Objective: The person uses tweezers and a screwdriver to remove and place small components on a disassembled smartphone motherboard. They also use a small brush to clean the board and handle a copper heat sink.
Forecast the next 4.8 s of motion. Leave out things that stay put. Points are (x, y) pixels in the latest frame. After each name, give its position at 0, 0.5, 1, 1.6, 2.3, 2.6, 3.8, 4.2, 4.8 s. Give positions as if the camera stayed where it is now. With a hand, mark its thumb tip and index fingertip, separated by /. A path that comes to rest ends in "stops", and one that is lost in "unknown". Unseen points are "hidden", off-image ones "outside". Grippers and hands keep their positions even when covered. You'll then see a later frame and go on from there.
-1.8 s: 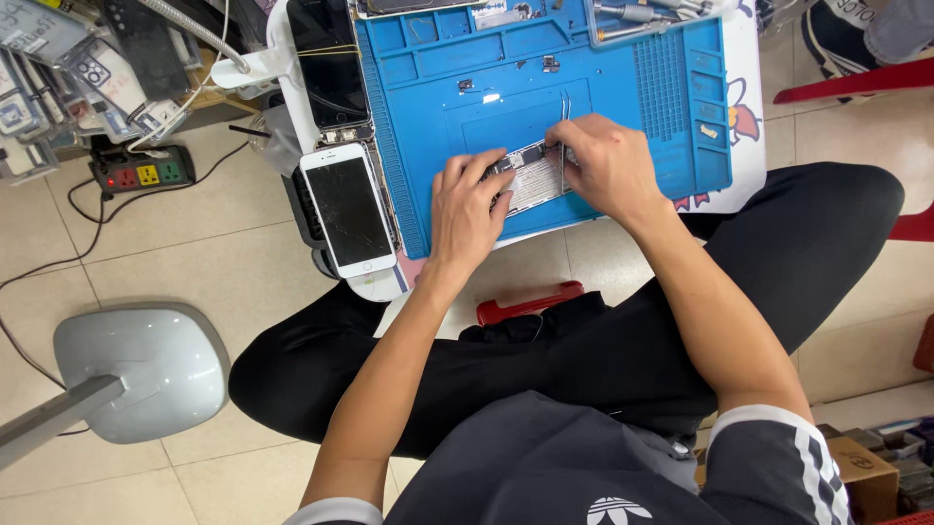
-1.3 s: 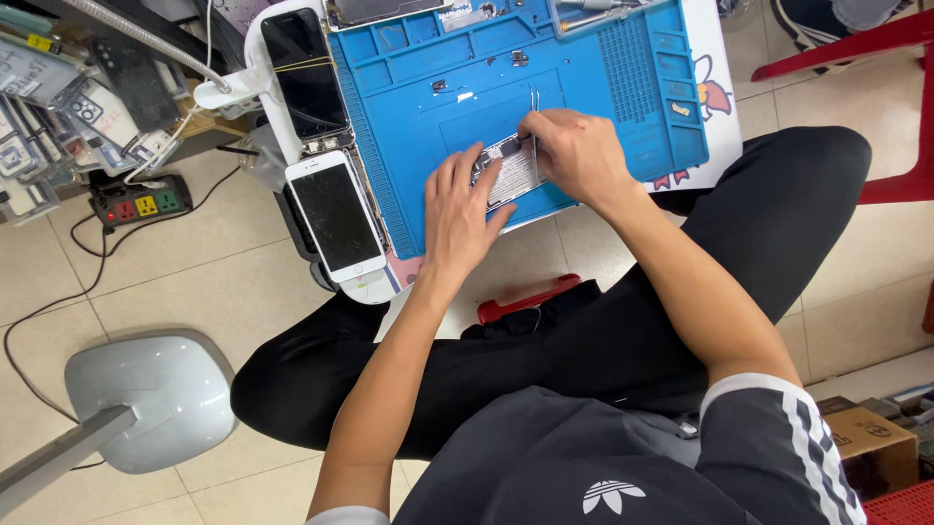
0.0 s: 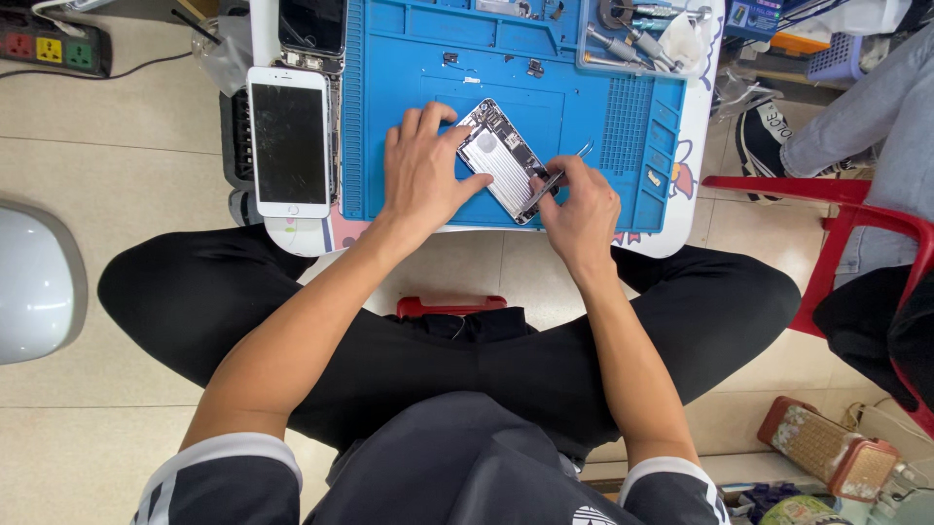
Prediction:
opened silver smartphone chassis: (506, 160) (503, 162) (498, 164) (497, 164) (495, 164) (495, 164) (497, 165) (509, 170) (513, 143)
metal tweezers: (556, 179) (547, 181) (538, 186) (535, 186) (534, 186) (533, 186) (540, 192) (570, 195) (610, 175)
left hand: (484, 183)/(465, 136) (465, 139)/(463, 135) (461, 138)/(462, 133) (472, 145)/(473, 128) (479, 167)/(459, 132) (479, 168)/(458, 131) (478, 180)/(467, 117) (491, 171)/(499, 101) (495, 150)/(506, 145)
right hand: (535, 178)/(549, 169) (529, 183)/(543, 172) (523, 186)/(533, 177) (521, 185)/(528, 176) (517, 184)/(527, 174) (515, 184)/(527, 175) (524, 192)/(539, 170) (540, 183)/(551, 175) (590, 162)/(611, 131)

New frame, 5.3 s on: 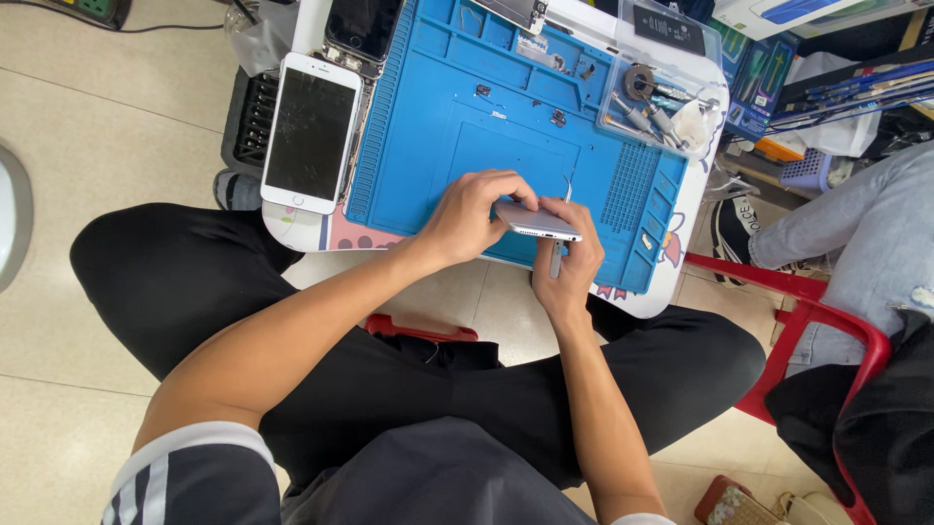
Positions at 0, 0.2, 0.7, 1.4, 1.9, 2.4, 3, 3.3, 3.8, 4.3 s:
opened silver smartphone chassis: (534, 220) (536, 223) (535, 220) (524, 153) (520, 159) stops
metal tweezers: (559, 245) (559, 248) (561, 250) (573, 218) (635, 173) (586, 168) (580, 164) stops
left hand: (519, 211)/(533, 209) (516, 214)/(532, 214) (512, 208)/(533, 205) (505, 162)/(491, 171) (508, 167)/(505, 166) (510, 164)/(515, 167) (508, 166)/(515, 168) (507, 165)/(512, 170) stops
right hand: (548, 213)/(542, 202) (548, 216)/(539, 206) (547, 218)/(544, 208) (557, 204)/(559, 197) (608, 160)/(605, 162) (569, 154)/(568, 154) stops

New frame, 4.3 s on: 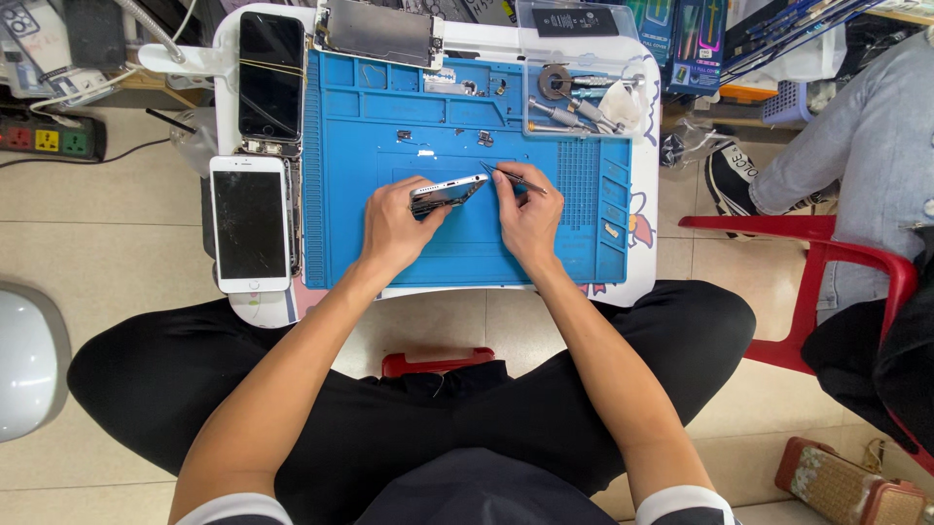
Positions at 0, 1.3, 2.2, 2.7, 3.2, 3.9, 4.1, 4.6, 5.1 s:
opened silver smartphone chassis: (447, 193) (451, 189) (455, 193) (456, 191) (454, 186) (453, 175) stops
metal tweezers: (514, 178) (541, 180) (515, 178) (515, 176) (520, 177) (527, 211) (495, 224) (485, 218) (482, 219)
left hand: (445, 200)/(444, 204) (437, 205)/(435, 209) (438, 203)/(447, 202) (438, 202)/(444, 200) (439, 201)/(432, 213) (440, 191)/(438, 198) (440, 188)/(434, 197) stops
right hand: (498, 170)/(497, 168) (514, 159)/(512, 160) (502, 168)/(497, 167) (499, 166)/(495, 165) (504, 167)/(498, 165) (506, 200)/(501, 199) (483, 216)/(476, 214) (474, 210)/(463, 209) (469, 210)/(460, 209)

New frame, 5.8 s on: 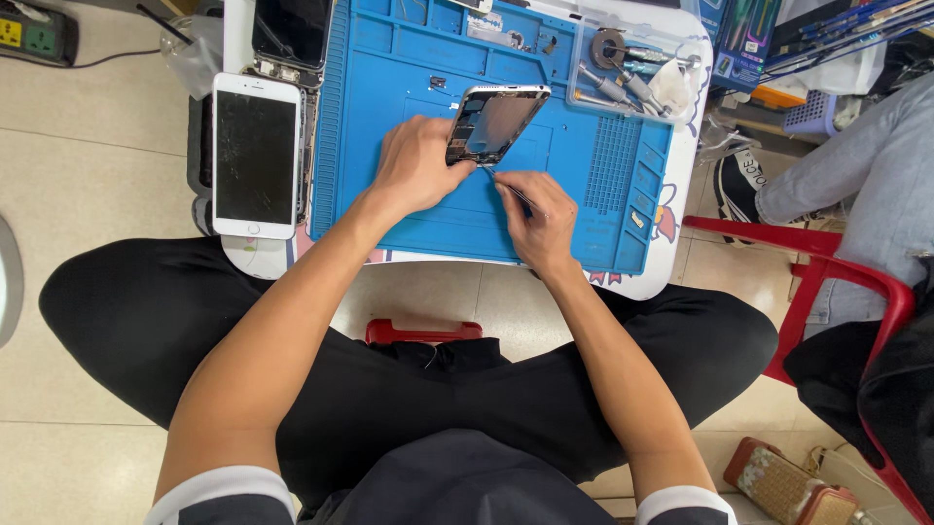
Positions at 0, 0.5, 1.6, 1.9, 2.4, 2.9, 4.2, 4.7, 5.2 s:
opened silver smartphone chassis: (493, 124) (496, 125) (498, 124) (498, 125) (501, 123) (501, 124) (477, 109) (487, 115) (492, 114)

